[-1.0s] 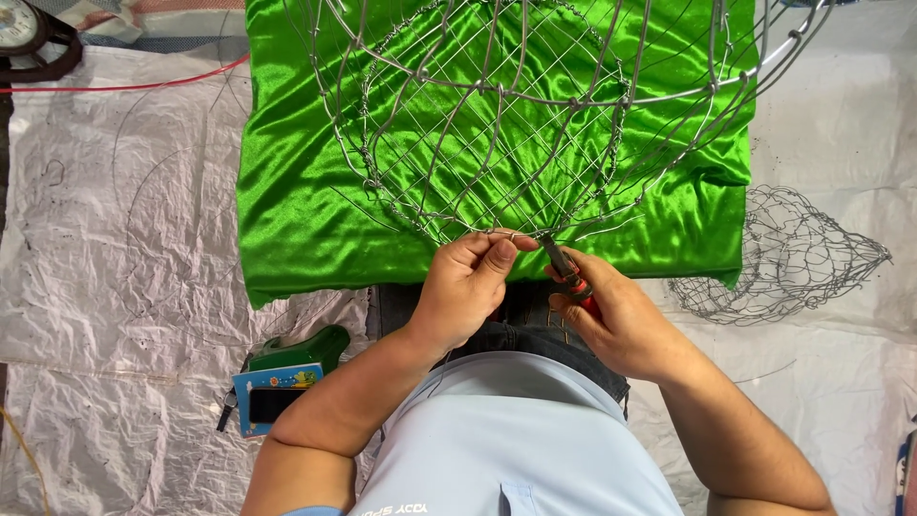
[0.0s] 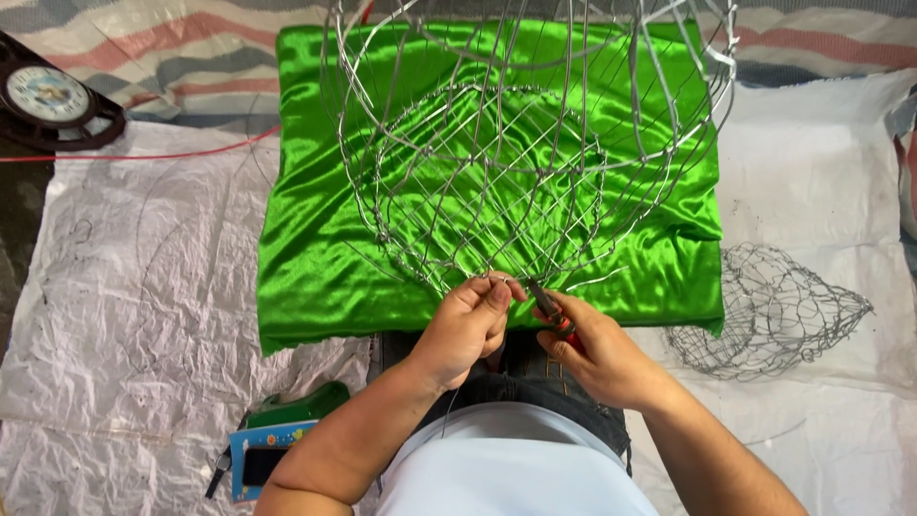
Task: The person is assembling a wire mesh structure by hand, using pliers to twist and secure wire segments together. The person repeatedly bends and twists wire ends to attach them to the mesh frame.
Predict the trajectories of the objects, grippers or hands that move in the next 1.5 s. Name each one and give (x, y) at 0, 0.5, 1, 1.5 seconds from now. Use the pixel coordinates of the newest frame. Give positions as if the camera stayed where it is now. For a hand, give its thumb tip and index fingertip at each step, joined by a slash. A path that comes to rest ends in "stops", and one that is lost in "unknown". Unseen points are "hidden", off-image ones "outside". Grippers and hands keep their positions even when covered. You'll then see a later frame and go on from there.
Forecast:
large silver wire mesh frame: (516, 129) (526, 122) (536, 127) (498, 124)
left hand: (506, 283)/(523, 293) (509, 295)/(519, 315) (515, 298)/(537, 313) (486, 299)/(500, 328)

